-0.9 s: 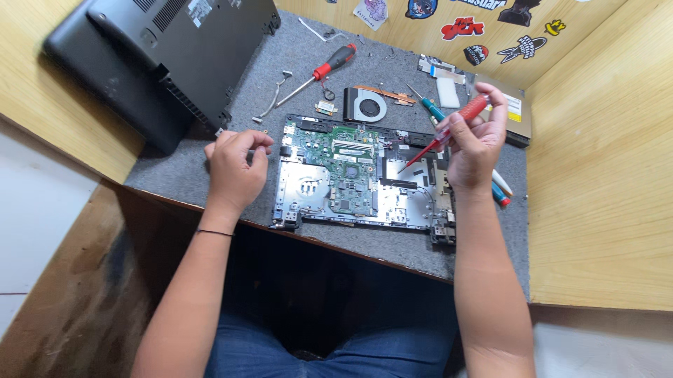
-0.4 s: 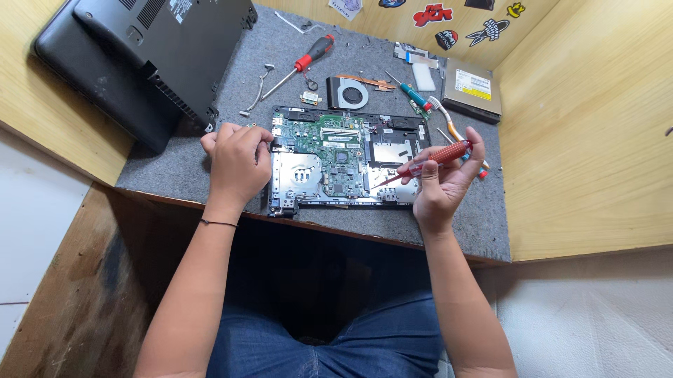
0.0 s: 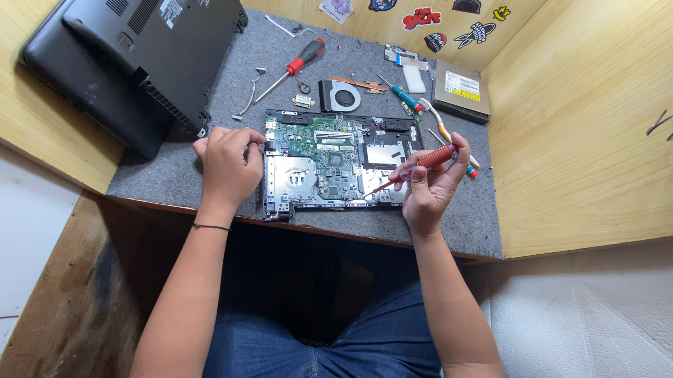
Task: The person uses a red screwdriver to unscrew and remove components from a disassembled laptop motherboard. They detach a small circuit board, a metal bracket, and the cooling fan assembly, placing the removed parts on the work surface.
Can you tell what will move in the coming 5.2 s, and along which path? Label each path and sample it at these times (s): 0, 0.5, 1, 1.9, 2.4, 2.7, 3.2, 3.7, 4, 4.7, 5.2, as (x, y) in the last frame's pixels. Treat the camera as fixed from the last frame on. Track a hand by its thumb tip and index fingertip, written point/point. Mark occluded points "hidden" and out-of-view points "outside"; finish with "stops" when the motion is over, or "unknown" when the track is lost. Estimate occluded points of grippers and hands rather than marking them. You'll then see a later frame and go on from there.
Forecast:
red screwdriver with translucent handle and red shaft: (412, 169) (393, 167) (380, 173) (385, 173) (385, 183) (381, 169) (385, 178) (394, 174) (411, 155) (403, 132) (399, 111)
left hand: (255, 147)/(264, 146) (257, 148)/(266, 146) (265, 151)/(280, 151) (406, 182)/(403, 174) (389, 173)/(399, 169) (390, 186)/(387, 175) (397, 186)/(390, 178) (393, 182)/(384, 174) (365, 191)/(368, 179) (254, 139)/(250, 143) (240, 139)/(247, 141)
right hand: (423, 166)/(459, 136) (384, 165)/(397, 138) (389, 167)/(386, 168) (412, 175)/(395, 169) (423, 181)/(375, 161) (380, 173)/(405, 173) (388, 165)/(404, 163) (397, 159)/(400, 158) (418, 131)/(414, 134) (409, 117)/(407, 118) (409, 91)/(408, 94)

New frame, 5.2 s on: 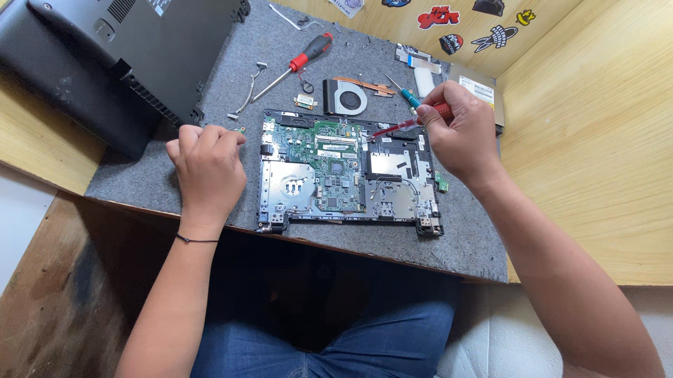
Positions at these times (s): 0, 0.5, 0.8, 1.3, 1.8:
red screwdriver with translucent handle and red shaft: (411, 123) (403, 113) (395, 110) (380, 100) (371, 91)
left hand: (235, 142)/(242, 145) (230, 146)/(243, 143) (233, 146)/(242, 136) (253, 125)/(271, 118) (377, 106)/(376, 98)
right hand: (423, 101)/(422, 104) (412, 92)/(411, 95) (401, 91)/(404, 97) (386, 61)/(388, 66) (378, 95)/(372, 75)

